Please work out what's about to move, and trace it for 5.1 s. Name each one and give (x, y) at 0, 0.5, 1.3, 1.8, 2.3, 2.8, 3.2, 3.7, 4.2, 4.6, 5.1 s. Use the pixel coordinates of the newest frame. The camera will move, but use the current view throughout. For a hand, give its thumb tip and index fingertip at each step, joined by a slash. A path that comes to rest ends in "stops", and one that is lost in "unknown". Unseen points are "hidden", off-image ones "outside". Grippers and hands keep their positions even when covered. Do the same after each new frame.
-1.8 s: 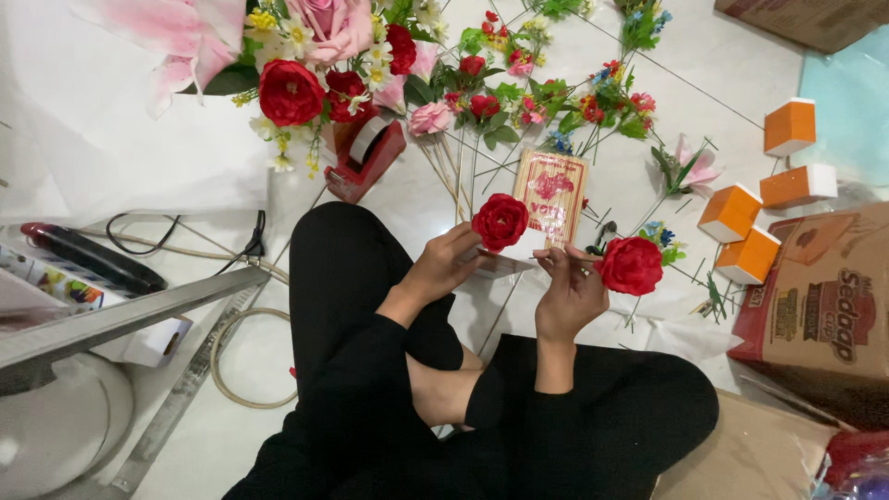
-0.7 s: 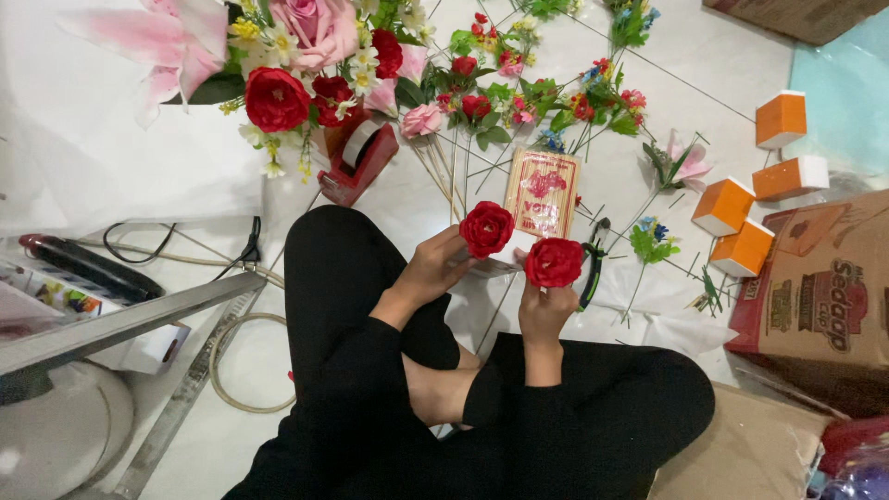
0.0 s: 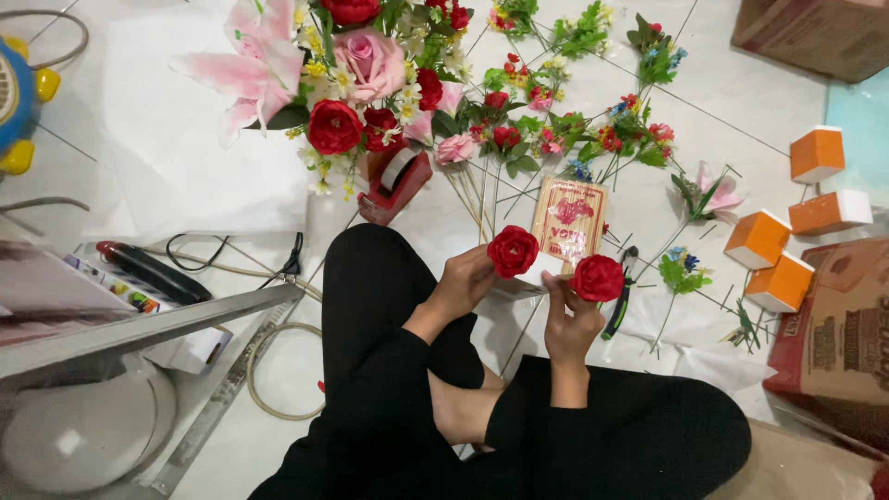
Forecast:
orange and white foam block: (528, 275) (538, 268) (533, 274) (533, 258) (530, 259) (536, 271) (533, 273) (526, 266) (514, 278) stops
red rose stem: (597, 278) (587, 277) (573, 291) (582, 290) (584, 293) (578, 293) (575, 276) (598, 170) (560, 186) stops
red rose stem: (513, 251) (511, 244) (497, 264) (505, 254) (507, 254) (500, 266) (500, 258) (530, 152) (523, 170) stops
white and yellow flower sprig: (531, 128) (531, 128) (531, 128) (531, 128) (559, 137) (713, 141) (743, 183) (673, 214) (593, 222) (575, 223) (495, 185)
left hand: (508, 275)/(514, 272) (523, 278)/(522, 266) (531, 299)/(522, 262) (538, 276)/(534, 245) (536, 277)/(534, 247) (539, 297)/(523, 233) (534, 301)/(522, 256) (542, 255)/(519, 218) (544, 261)/(523, 221) (558, 297)/(557, 284) (536, 254)/(531, 248)
right hand: (550, 285)/(560, 287) (548, 283)/(559, 286) (623, 290)/(608, 273) (544, 160)/(535, 127) (566, 117)/(566, 119) (738, 146)/(704, 115) (815, 254)/(745, 218) (649, 271)/(691, 257) (576, 263)/(599, 254) (568, 265)/(589, 258) (593, 304)/(629, 319)

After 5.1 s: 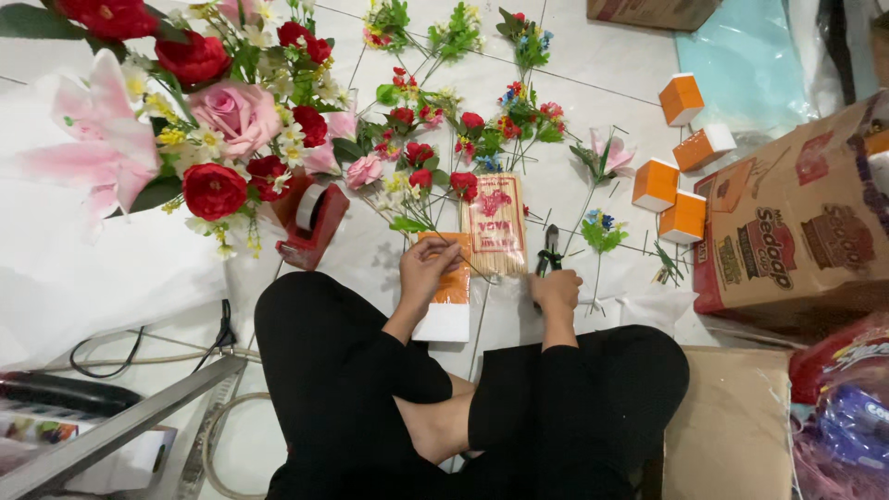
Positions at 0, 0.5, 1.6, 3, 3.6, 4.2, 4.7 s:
orange and white foam block: (444, 289) (444, 289) (444, 289) (480, 279) (486, 293) stops
red rose stem: (464, 185) (464, 185) (464, 185) (522, 231) (550, 275) (549, 273) (543, 283)
red rose stem: (420, 181) (420, 181) (420, 181) (448, 219) (473, 249) (470, 246) (466, 254)
white and yellow flower sprig: (404, 199) (377, 227) (428, 191) (640, 195) (583, 220) (556, 301) (523, 278)
black and green pliers: (549, 258) (541, 280) (529, 283) (503, 317) stops
left hand: (459, 254)/(454, 250) (443, 241)/(439, 238) (464, 257)/(458, 235) (473, 303)/(453, 263) (479, 306)/(485, 286) stops
right hand: (529, 283)/(565, 288) (524, 292)/(522, 279) (513, 304)/(543, 313) (555, 261)/(565, 254) (500, 278)/(506, 274) (509, 290)/(513, 262) (501, 306)/(500, 290)

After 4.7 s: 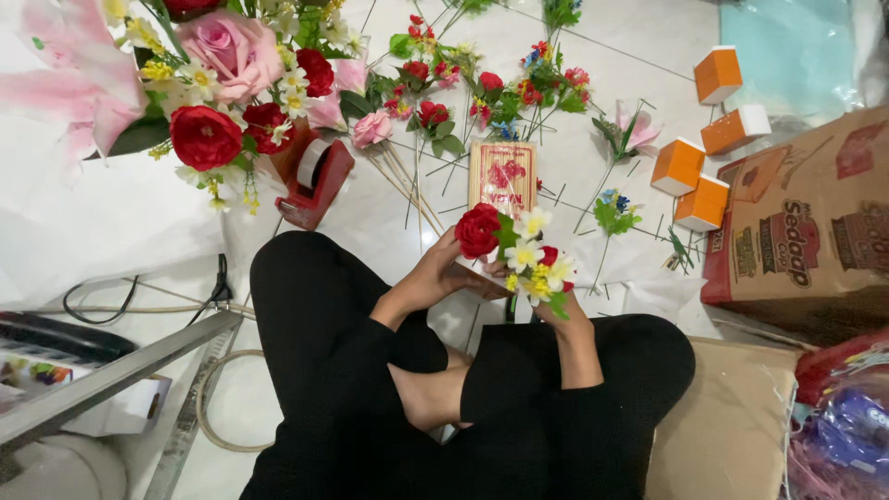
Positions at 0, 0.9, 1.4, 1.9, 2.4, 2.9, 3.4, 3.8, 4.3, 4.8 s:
orange and white foam block: (489, 275) (490, 289) (487, 288) (489, 284) (492, 288) (488, 284) (490, 286) (496, 276) (497, 282) (498, 291)
red rose stem: (554, 267) (558, 278) (544, 286) (541, 284) (549, 292) (550, 291) (550, 293) (556, 291) (537, 303) (540, 304)
red rose stem: (478, 231) (466, 251) (476, 239) (472, 239) (468, 260) (459, 261) (459, 249) (464, 249) (462, 257) (464, 264)
white and yellow flower sprig: (533, 260) (532, 261) (549, 248) (597, 259) (528, 281) (522, 295) (512, 283) (521, 288) (511, 270) (510, 271)
left hand: (484, 290)/(489, 264) (508, 286)/(491, 275) (501, 289)/(497, 274) (502, 284)/(498, 262) (500, 292)/(495, 263) (495, 296)/(488, 273) (482, 286)/(474, 270) (490, 286)/(478, 270) (485, 282)/(474, 264) (485, 297)/(480, 269)
right hand: (508, 287)/(508, 270) (518, 287)/(530, 276) (496, 290)/(518, 262) (500, 275)/(501, 276) (499, 275)/(494, 276) (517, 279)/(504, 267) (496, 281)/(493, 255) (496, 289)/(495, 273) (497, 294)/(506, 292) (540, 274)/(522, 271)

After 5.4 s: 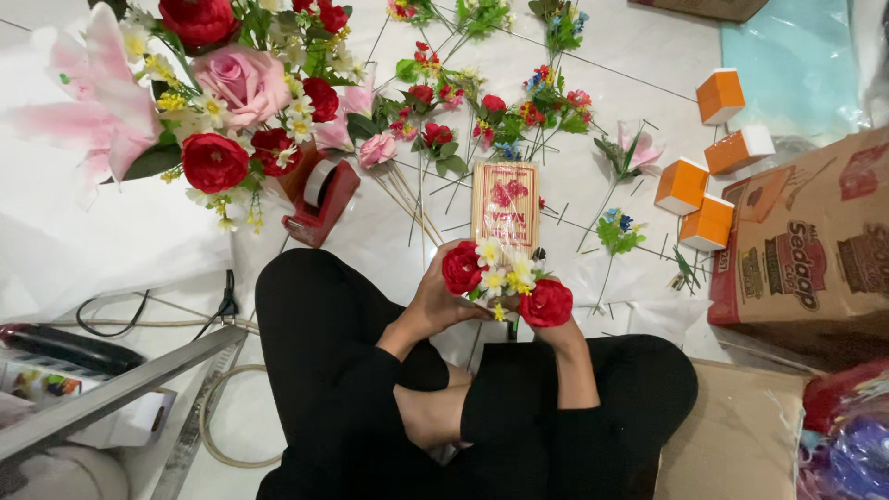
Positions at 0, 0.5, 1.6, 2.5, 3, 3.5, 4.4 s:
orange and white foam block: (497, 301) (430, 289) (434, 261) (444, 273) stops
red rose stem: (546, 303) (506, 259) (499, 227) (472, 176) stops
red rose stem: (463, 268) (381, 284) (386, 214) hidden hidden hidden hidden
white and yellow flower sprig: (503, 275) (429, 264) (431, 203) (448, 168) stops
pink rose on wooden skewer: (378, 149) (378, 149) (618, 29) (418, 175) (405, 167) (405, 193) (407, 173)
left hand: (496, 331)/(471, 251) (456, 294)/(432, 245) (444, 287)/(431, 240) (447, 249)/(451, 241) (431, 245)/(435, 238) (426, 256)/(434, 256) (447, 261)/(467, 267)
right hand: (501, 314)/(513, 306) (533, 225)/(534, 215) (531, 153)/(542, 138) (471, 299)/(462, 296) (465, 309)/(450, 315) (458, 308)/(447, 323) (472, 303)/(459, 313)

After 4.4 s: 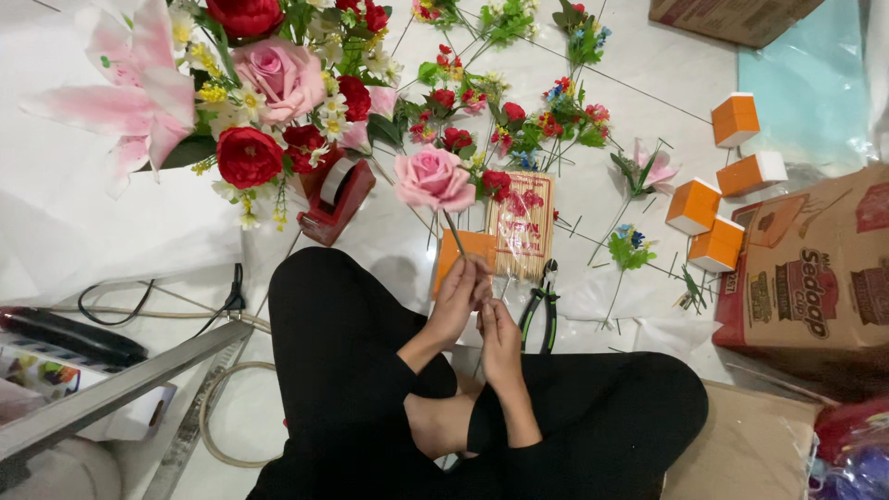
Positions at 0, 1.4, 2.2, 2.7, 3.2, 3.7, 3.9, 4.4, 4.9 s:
orange and white foam block: (464, 275) (464, 275) (468, 292) (514, 296) (526, 319) (528, 319) (526, 314) (534, 325) (534, 320)
red rose stem: (496, 185) (496, 185) (501, 189) (561, 278) (601, 314) (595, 315) (595, 311) (593, 322) (593, 332)
red rose stem: hidden hidden (458, 182) (460, 265) (520, 283) (517, 284) (516, 278) (514, 304) (514, 309)
white and yellow flower sprig: (476, 169) (476, 169) (479, 179) (496, 274) (561, 291) (555, 292) (551, 289) (553, 328) (558, 338)
pink rose on wooden skewer: (433, 179) (454, 156) (602, 195) (842, 234) (725, 216) (672, 231) (655, 245) (626, 261) (603, 280)
left hand: (470, 270)/(490, 278) (473, 261)/(483, 264) (505, 286)/(436, 240) (516, 323)/(505, 264) (530, 342)/(533, 302) (525, 338)/(532, 294) (534, 337)/(539, 290) (540, 322)/(531, 315) (537, 316)/(528, 317)
right hand: (491, 314)/(476, 323) (480, 331)/(474, 322) (526, 324)/(521, 313) (653, 308)/(655, 298) (577, 306)/(592, 290) (557, 309)/(580, 295) (561, 315)/(582, 301) (577, 332)/(593, 322) (583, 341)/(596, 331)

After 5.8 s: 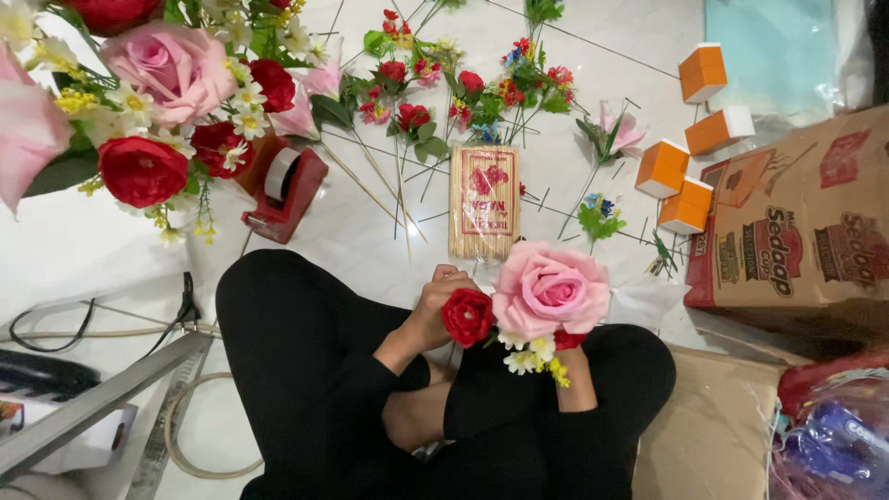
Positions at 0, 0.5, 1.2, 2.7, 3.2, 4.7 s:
red rose stem: (568, 336) (566, 339) (564, 337) (567, 345) (548, 336) (558, 332)
red rose stem: (467, 317) (464, 331) (466, 349) (464, 305) (450, 306) (459, 312)
white and yellow flower sprig: (531, 354) (525, 359) (528, 358) (517, 312) (494, 321) (501, 318)
pink rose on wooden skewer: (551, 290) (541, 296) (536, 284) (524, 251) (525, 271) (529, 276)
left hand: (492, 317)/(479, 320) (491, 323)/(475, 328) (487, 336)/(473, 337) (486, 314)/(482, 311) (459, 314)/(467, 323) (478, 319)/(489, 299)
right hand: (557, 344)/(566, 335) (560, 350)/(567, 343) (555, 354)/(562, 349) (529, 340)/(541, 340) (518, 343)/(530, 344) (510, 346)/(523, 317)

